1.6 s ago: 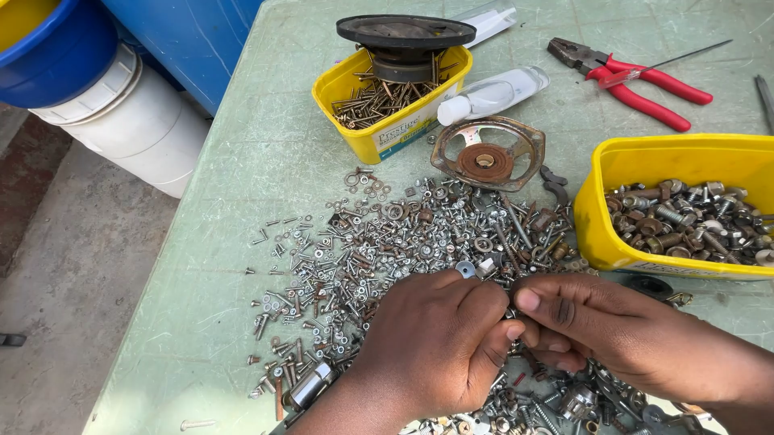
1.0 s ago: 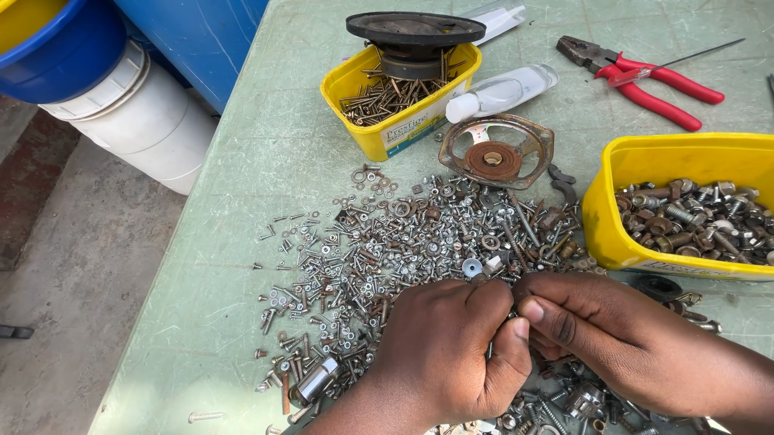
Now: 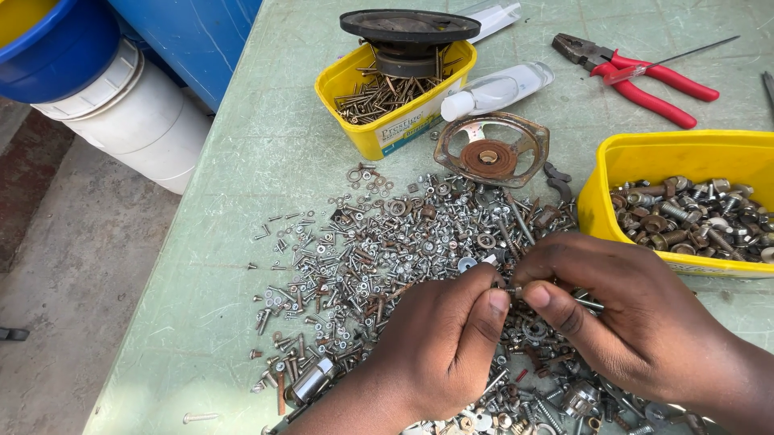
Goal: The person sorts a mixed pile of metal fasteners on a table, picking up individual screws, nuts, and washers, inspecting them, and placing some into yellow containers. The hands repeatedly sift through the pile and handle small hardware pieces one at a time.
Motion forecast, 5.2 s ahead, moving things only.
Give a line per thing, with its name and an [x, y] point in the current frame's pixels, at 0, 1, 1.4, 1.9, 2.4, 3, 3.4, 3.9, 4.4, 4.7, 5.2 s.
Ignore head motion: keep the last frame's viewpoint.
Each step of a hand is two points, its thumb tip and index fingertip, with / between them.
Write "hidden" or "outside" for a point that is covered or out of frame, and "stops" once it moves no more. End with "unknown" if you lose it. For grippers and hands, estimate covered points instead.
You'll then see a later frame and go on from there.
short dark steel bolt: [508, 290] [501, 280] [510, 287] [505, 281] [502, 273] [503, 276] [508, 280] [513, 291] [509, 284] stops
small hex nut: [519, 291] hidden hidden [516, 283] [520, 272] [514, 276] [519, 281] [522, 283] [524, 285] [525, 289] [521, 282]
left hand: [504, 296]/[483, 315] [503, 296]/[485, 307] [502, 290]/[476, 320] [496, 286]/[474, 313] [489, 276]/[481, 310] [489, 281]/[479, 316] [496, 283]/[480, 317] [508, 297]/[482, 326] [501, 292]/[487, 317] stops
right hand: [533, 294]/[520, 295] [521, 287]/[504, 283] [527, 292]/[524, 286] [522, 298]/[513, 288] [525, 286]/[504, 258] [521, 289]/[506, 260] [523, 293]/[510, 261] [534, 293]/[538, 299] [544, 290]/[522, 266] [540, 283]/[549, 304] [535, 311]/[527, 264]

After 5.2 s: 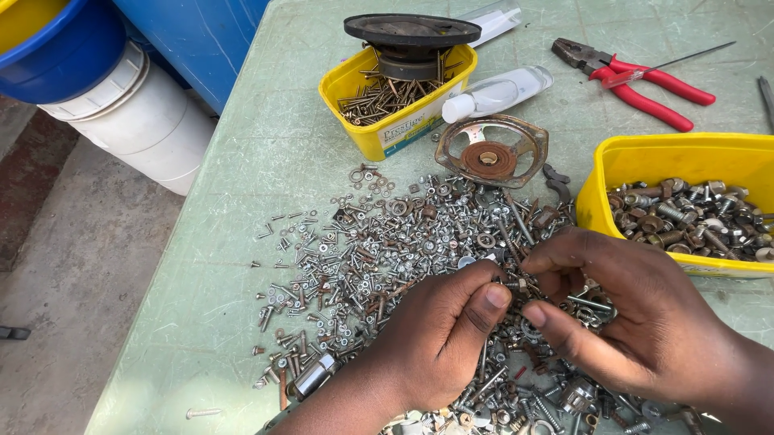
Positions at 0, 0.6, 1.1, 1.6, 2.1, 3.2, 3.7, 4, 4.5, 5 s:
short dark steel bolt: [510, 284] [518, 299] [517, 311] hidden hidden hidden hidden hidden hidden [532, 301]
small hex nut: [522, 284] [531, 300] [528, 312] hidden hidden hidden [530, 292] [533, 293] [539, 297] [545, 300]
left hand: [502, 292]/[488, 317] [514, 308]/[492, 327] [504, 312]/[474, 337] [509, 296]/[491, 316] [498, 289]/[488, 308] [487, 266]/[468, 306] [518, 302]/[495, 307] [540, 328]/[498, 321] [519, 293]/[498, 305] [517, 290]/[510, 311]
right hand: [536, 313]/[529, 266] [531, 313]/[526, 288] [526, 324]/[520, 305] [527, 307]/[515, 293] [515, 302]/[495, 285] [515, 310]/[501, 289] [527, 311]/[553, 321] [540, 298]/[567, 356] [532, 287]/[544, 330] [532, 312]/[514, 306]

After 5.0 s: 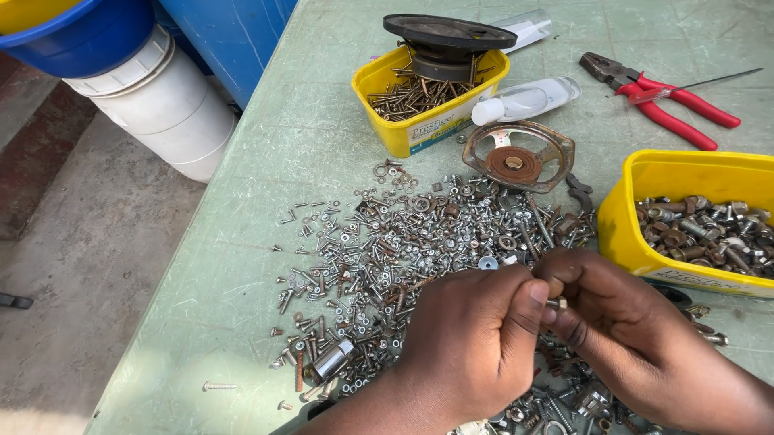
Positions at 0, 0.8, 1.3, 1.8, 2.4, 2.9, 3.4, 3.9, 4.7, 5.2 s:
short dark steel bolt: [550, 303] hidden hidden [518, 279] [522, 275] [506, 276] [511, 288] [516, 299] hidden hidden
small hex nut: [562, 303] hidden hidden [536, 283] [542, 276] [590, 289] [638, 303] [689, 316] [593, 320] [541, 332]
left hand: [538, 290]/[527, 311] [524, 291]/[508, 299] [514, 288]/[515, 279] [512, 289]/[518, 266] [513, 285]/[515, 261] [511, 287]/[498, 284] [507, 293]/[504, 274] [509, 307]/[493, 294] [467, 263]/[452, 258] [422, 294]/[416, 288]
right hand: [549, 314]/[530, 307] [563, 276]/[552, 336] [558, 279]/[549, 327] [554, 289]/[539, 283] [558, 294]/[553, 294] [574, 276]/[582, 279] [712, 345]/[694, 331] [702, 356]/[685, 325] [588, 343]/[587, 314] [541, 344]/[533, 333]

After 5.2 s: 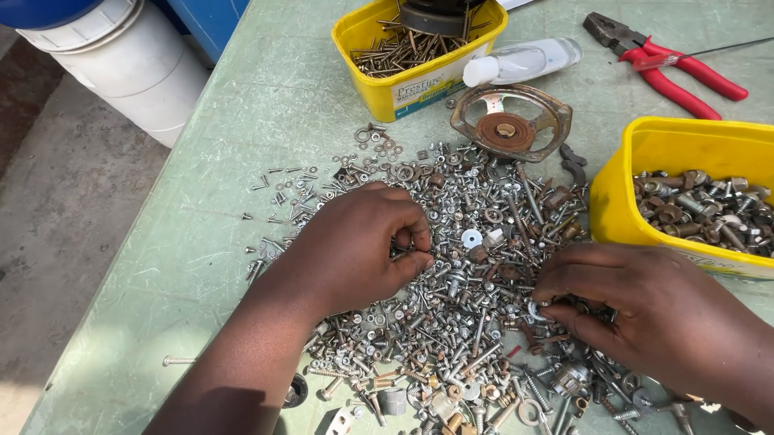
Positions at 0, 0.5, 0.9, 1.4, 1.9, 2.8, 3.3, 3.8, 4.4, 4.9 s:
small hex nut: [544, 302] [552, 272] [542, 264] [553, 262] [546, 264] [533, 267] [532, 263] [535, 265] [519, 262] [517, 262]
thin silver screw: hidden hidden [512, 255] [534, 266] [528, 280] hidden hidden hidden hidden hidden
silver bolt with wide washer: hidden hidden hidden hidden hidden hidden [456, 262] [434, 256] [416, 249] [444, 272]
left hand: [424, 261]/[417, 255] [487, 299]/[486, 269] [507, 274]/[534, 222] [521, 280]/[530, 261] [524, 284]/[536, 270] [455, 277]/[469, 248] [445, 263]/[453, 253] [428, 252]/[462, 219] [432, 277]/[425, 249] [439, 276]/[470, 270]
right hand: [543, 314]/[536, 303] [541, 296]/[545, 266] [537, 284]/[533, 259] [554, 284]/[552, 249] [540, 283]/[536, 287] [536, 279]/[530, 261] [527, 279]/[534, 263] [530, 277]/[532, 262] [514, 273]/[518, 255] [513, 275]/[515, 255]

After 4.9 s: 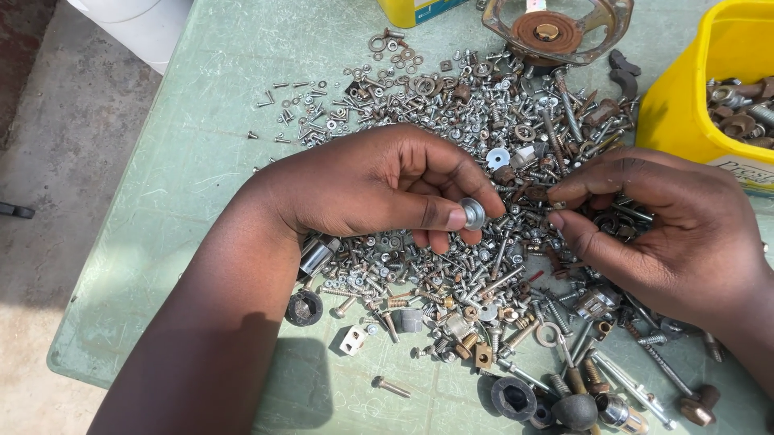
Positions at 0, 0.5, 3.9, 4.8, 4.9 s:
silver bolt with wide washer: [470, 214] [478, 215] [483, 222] [500, 257] [499, 247]
left hand: [465, 218]/[502, 213] [473, 218]/[499, 223] [477, 234]/[502, 220] [490, 265]/[520, 256] [494, 263]/[505, 247]

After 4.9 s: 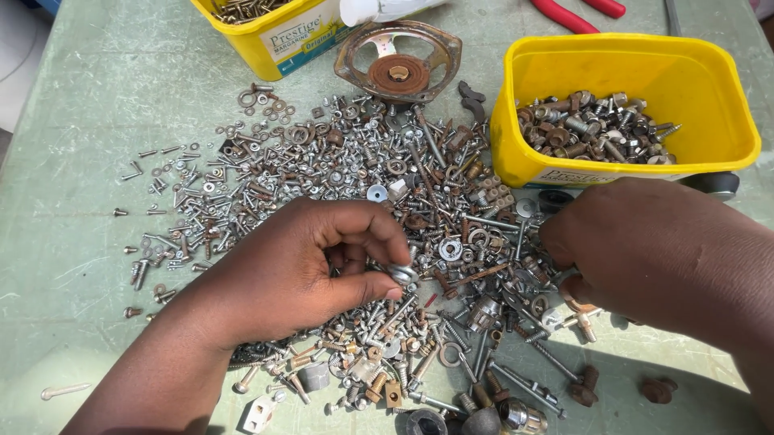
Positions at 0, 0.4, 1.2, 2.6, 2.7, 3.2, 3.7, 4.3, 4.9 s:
silver bolt with wide washer: [403, 274] [413, 266] [401, 259] [404, 246] [418, 256] [432, 242] [434, 241] [437, 242] [426, 242]
left hand: [401, 290]/[408, 273] [394, 275]/[393, 274] [393, 271]/[415, 256] [440, 286]/[411, 242] [439, 295]/[432, 246] [422, 251]/[440, 230] [426, 253]/[442, 223] [424, 247]/[436, 231] [415, 256]/[424, 234]
right hand: [583, 285]/[592, 271] [569, 275]/[589, 273] [597, 245]/[582, 251] [463, 247]/[444, 212] [463, 240]/[443, 209] [468, 230]/[445, 199] [460, 236]/[434, 217] [454, 242]/[432, 224] [545, 256]/[532, 243]

